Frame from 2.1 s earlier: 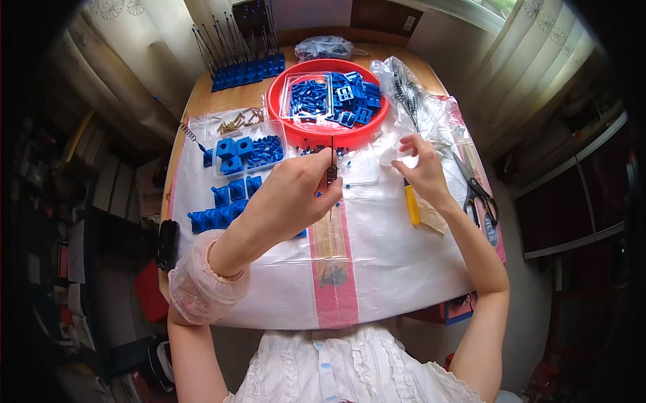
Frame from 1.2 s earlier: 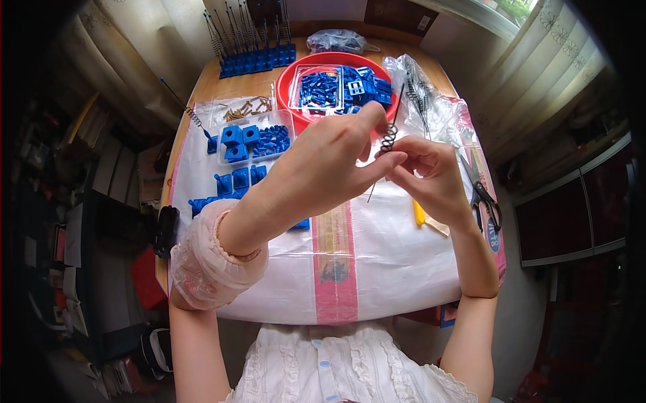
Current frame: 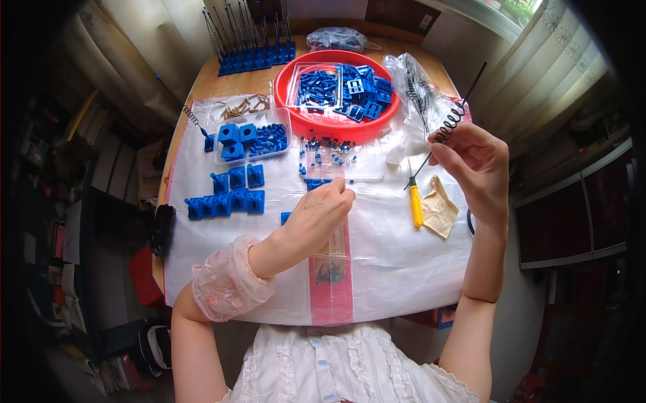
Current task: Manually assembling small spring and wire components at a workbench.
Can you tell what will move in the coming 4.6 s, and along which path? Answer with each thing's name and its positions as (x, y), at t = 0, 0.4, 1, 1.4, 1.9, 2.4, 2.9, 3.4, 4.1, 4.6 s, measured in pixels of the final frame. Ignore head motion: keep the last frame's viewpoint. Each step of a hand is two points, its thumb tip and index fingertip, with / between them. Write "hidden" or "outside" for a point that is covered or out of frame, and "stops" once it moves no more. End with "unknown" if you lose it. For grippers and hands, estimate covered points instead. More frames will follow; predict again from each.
black coiled spring wire: (450, 122) (456, 122) (457, 140) (448, 149) (442, 151) (433, 158) (432, 158) (421, 169) (406, 174) (404, 175)
tiny blue tip cap: hidden (358, 244) (357, 225) (350, 219) stops
left hand: (339, 208)/(343, 201) (351, 246)/(358, 240) (350, 224)/(358, 221) (341, 219)/(348, 216) (339, 216)/(348, 210) (340, 216)/(349, 212) (339, 216)/(346, 210) (340, 215)/(351, 213) stops
right hand: (432, 149)/(434, 139) (438, 147)/(440, 136) (430, 160)/(432, 148) (421, 169)/(422, 154) (413, 173)/(416, 157) (402, 178)/(405, 163) (400, 178)/(405, 163) (389, 187)/(390, 171) (386, 193)/(382, 185) (384, 194)/(381, 184)

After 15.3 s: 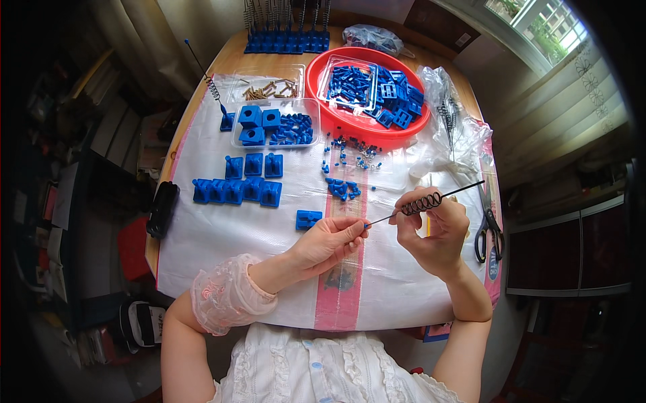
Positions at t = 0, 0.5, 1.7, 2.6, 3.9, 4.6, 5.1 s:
black coiled spring wire: (421, 204) (414, 206) (372, 197) (383, 200) (378, 197) stops
small beige cloth: (436, 228) (436, 228) (436, 228) (436, 228) (387, 263) (377, 255) (370, 257)
left hand: (358, 224)/(369, 225) (358, 225)/(370, 227) (359, 227)/(366, 174) (385, 207)/(396, 199) (383, 203)/(394, 192) stops
right hand: (393, 216)/(398, 206) (391, 219)/(394, 207) (367, 215)/(374, 207) (468, 188)/(469, 187) (377, 237)/(377, 232) (368, 240)/(368, 229) (363, 237)/(363, 228)

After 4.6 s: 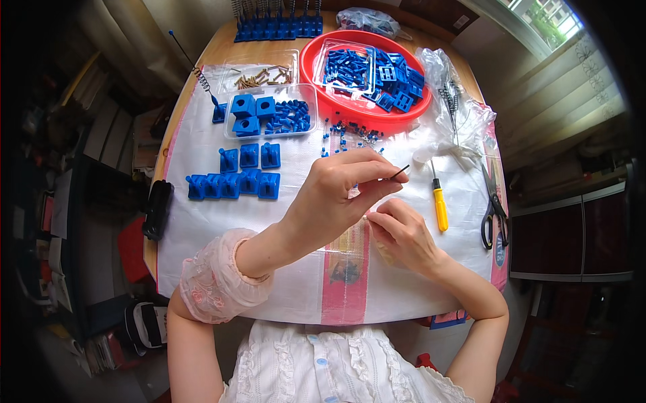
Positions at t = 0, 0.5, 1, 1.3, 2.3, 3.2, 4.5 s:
right hand: (374, 229)/(373, 219) (368, 227)/(368, 217) (368, 226)/(368, 216) (370, 224)/(369, 214) (380, 216)/(382, 212) (377, 224)/(382, 217) (372, 217)/(375, 210)

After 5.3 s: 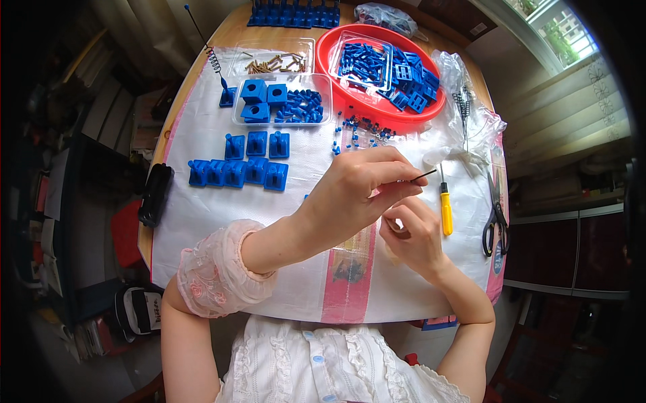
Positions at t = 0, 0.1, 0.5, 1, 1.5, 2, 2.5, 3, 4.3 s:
small beige cloth: (395, 251) (390, 247) (385, 251) (386, 250) (390, 250) (391, 249) (396, 249) (489, 241) (485, 242)
right hand: (384, 219)/(393, 219) (378, 222)/(386, 223) (372, 219)/(379, 219) (374, 218)/(380, 215) (379, 214)/(384, 211) (379, 216)/(384, 213) (385, 214)/(392, 213) (475, 204)/(480, 202) (376, 202)/(381, 202)

